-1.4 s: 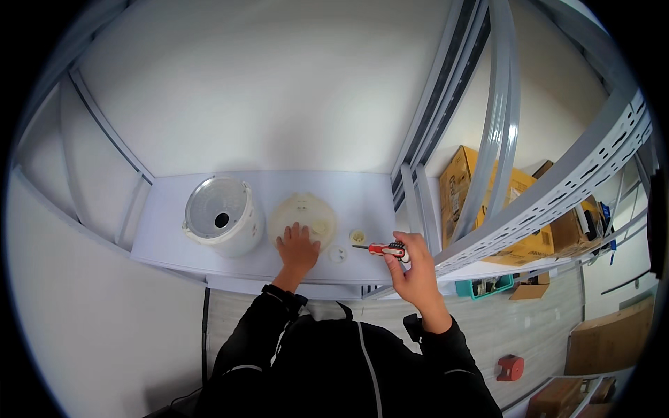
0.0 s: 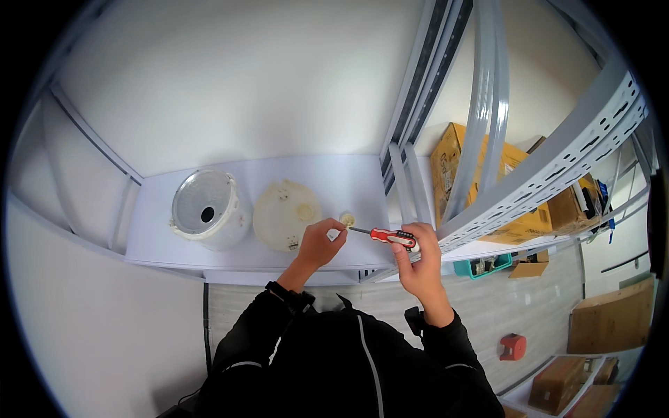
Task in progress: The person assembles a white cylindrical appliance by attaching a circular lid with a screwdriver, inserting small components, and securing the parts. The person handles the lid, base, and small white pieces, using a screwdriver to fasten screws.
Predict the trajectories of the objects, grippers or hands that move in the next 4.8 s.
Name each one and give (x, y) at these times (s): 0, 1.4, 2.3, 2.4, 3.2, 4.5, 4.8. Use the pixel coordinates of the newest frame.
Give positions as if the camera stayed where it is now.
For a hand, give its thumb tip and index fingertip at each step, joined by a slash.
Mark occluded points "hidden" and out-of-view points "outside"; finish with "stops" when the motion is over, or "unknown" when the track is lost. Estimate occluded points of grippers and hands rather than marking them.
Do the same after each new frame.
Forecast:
red and white flag-pattern screwdriver: (387, 236) (335, 233) (314, 231) (313, 232) (307, 232) (303, 230) (301, 227)
small metal screw: (347, 227) (308, 228) (285, 230) (285, 231) (286, 232) hidden hidden
left hand: (343, 234)/(340, 228) (303, 230)/(306, 225) (301, 250)/(301, 224) (301, 251)/(301, 226) (308, 256)/(306, 238) stops
right hand: (394, 243)/(403, 228) (345, 239)/(355, 225) (318, 238)/(328, 220) (316, 238)/(326, 220) (309, 239)/(316, 220) (306, 228)/(322, 209) (301, 227)/(319, 206)

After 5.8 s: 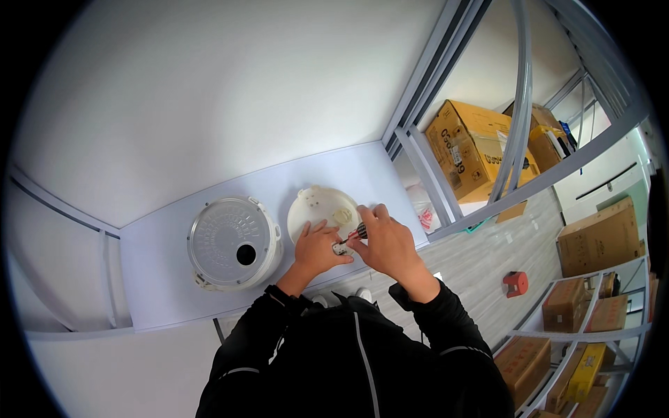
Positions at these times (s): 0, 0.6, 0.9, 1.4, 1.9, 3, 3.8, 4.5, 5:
red and white flag-pattern screwdriver: (355, 234) (396, 217) (428, 216) (446, 222) (446, 207) (437, 206) (417, 212) (377, 239) (369, 241)
small metal screw: hidden hidden hidden hidden (376, 206) (376, 215) (355, 219) (347, 242) (347, 243)
left hand: (351, 262)/(338, 244) (350, 257)/(337, 243) (362, 240)/(359, 232) (359, 233)/(356, 233) (375, 211)/(370, 208) (369, 220)/(370, 215) (352, 224)/(354, 214) (342, 266)/(339, 243) (350, 260)/(344, 238)
right hand: (357, 239)/(364, 215) (390, 221)/(403, 199) (426, 219)/(442, 201) (445, 225)/(454, 207) (448, 216)/(463, 194) (447, 211)/(459, 186) (430, 214)/(432, 198) (383, 243)/(389, 223) (368, 248)/(377, 229)

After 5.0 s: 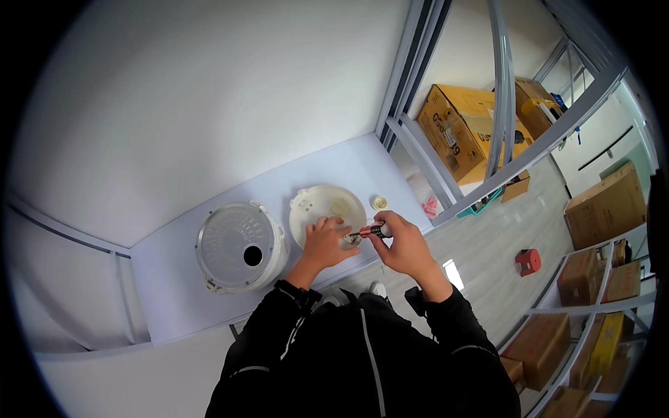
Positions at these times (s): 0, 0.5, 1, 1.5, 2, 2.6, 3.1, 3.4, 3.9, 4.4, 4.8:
red and white flag-pattern screwdriver: (371, 231) (364, 232) (357, 227) (350, 223) hidden hidden hidden hidden hidden hidden hidden
right hand: (371, 238)/(378, 218) (366, 239)/(372, 220) (349, 234)/(363, 211) (344, 227)/(361, 210) (343, 223)/(360, 210) (349, 226)/(361, 211) (351, 230)/(362, 212) (348, 235)/(364, 212) (353, 229)/(366, 216) (353, 229)/(360, 213) (355, 235)/(355, 216)

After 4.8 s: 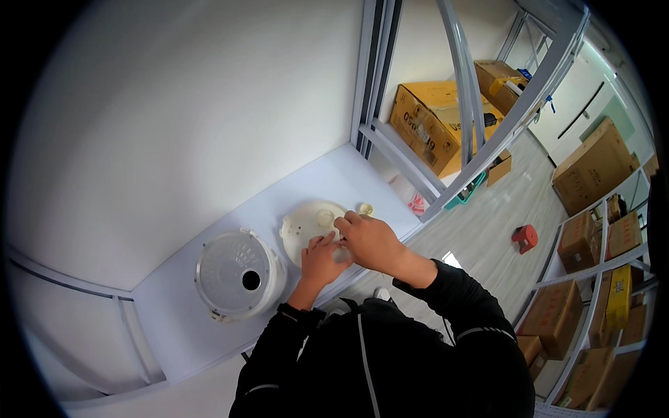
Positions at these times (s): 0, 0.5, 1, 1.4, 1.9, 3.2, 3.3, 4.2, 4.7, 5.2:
red and white flag-pattern screwdriver: hidden (375, 207) (418, 198) (420, 209) (410, 211) (339, 218) (335, 218) stops
thin white sealing ring: hidden (360, 234) (360, 234) (360, 234) (355, 232) (325, 228) stops
left hand: (349, 263)/(342, 246) (326, 267)/(324, 248) (358, 252)/(357, 239) (363, 249)/(361, 242) (358, 239)/(355, 232) (319, 232)/(314, 224) (320, 233)/(315, 224) (321, 229)/(319, 226) stops
right hand: (346, 245)/(343, 226) (377, 201)/(384, 178) (416, 192)/(425, 167) (418, 205)/(415, 184) (407, 207)/(395, 192) (332, 224)/(331, 221) stops

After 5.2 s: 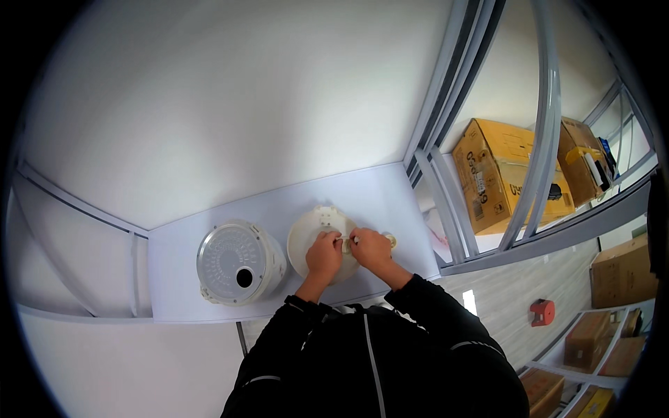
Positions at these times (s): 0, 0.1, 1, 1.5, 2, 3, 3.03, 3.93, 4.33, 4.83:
red and white flag-pattern screwdriver: (355, 240) (355, 241) (375, 241) (387, 241) (406, 251) (422, 262) (421, 263) (393, 274) (386, 270) (382, 272)
small cream plastic cap: (390, 240) (390, 240) (386, 241) (377, 239) (387, 244) (406, 261) (404, 261) (371, 273) (365, 265) (361, 266)
left hand: (341, 240)/(339, 238) (341, 240)/(340, 239) (343, 250)/(336, 239) (370, 253)/(361, 237) (388, 252)/(377, 231) (400, 274)/(393, 248) (399, 274)/(390, 248) (365, 286)/(357, 265) (348, 271)/(334, 251) (352, 271)/(338, 246)
right hand: (351, 240)/(353, 238) (351, 240)/(353, 239) (390, 244)/(390, 228) (375, 251)/(377, 231) (390, 254)/(389, 235) (405, 268)/(398, 247) (403, 268)/(397, 247) (379, 278)/(369, 261) (372, 276)/(367, 253) (368, 274)/(363, 255)

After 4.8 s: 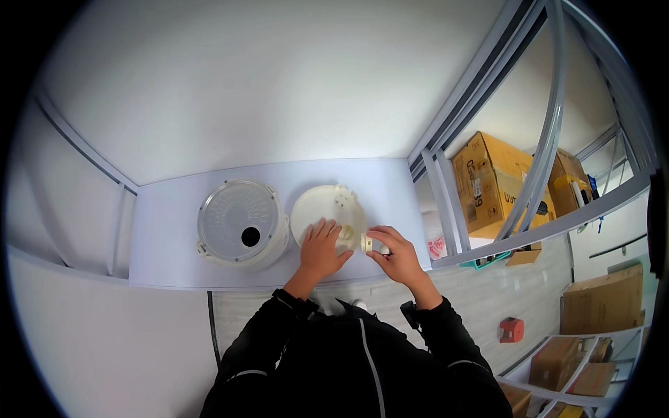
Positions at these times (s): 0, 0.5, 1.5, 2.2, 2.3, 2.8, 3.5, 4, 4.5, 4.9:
red and white flag-pattern screwdriver: (385, 252) (368, 252) (400, 267) (398, 265) (398, 264) (355, 245) (391, 230) (393, 218) (370, 232) (367, 231)
small cream plastic cap: (367, 242) (355, 242) (348, 244) (346, 243) (346, 243) (345, 242) (346, 239) hidden hidden hidden
left hand: (349, 253)/(339, 226) (348, 262)/(340, 233) (352, 264)/(339, 235) (349, 263)/(337, 234) (348, 262)/(338, 234) (349, 263)/(338, 234) (340, 263)/(340, 229) (341, 256)/(347, 230) (346, 258)/(352, 232) (328, 263)/(315, 230)
right hand: (370, 253)/(369, 233) (360, 251)/(359, 235) (353, 252)/(352, 238) (346, 251)/(351, 242) (344, 251)/(352, 242) (342, 251)/(354, 234) (385, 234)/(388, 212) (392, 224)/(401, 214) (369, 250)/(374, 233) (367, 247)/(370, 229)

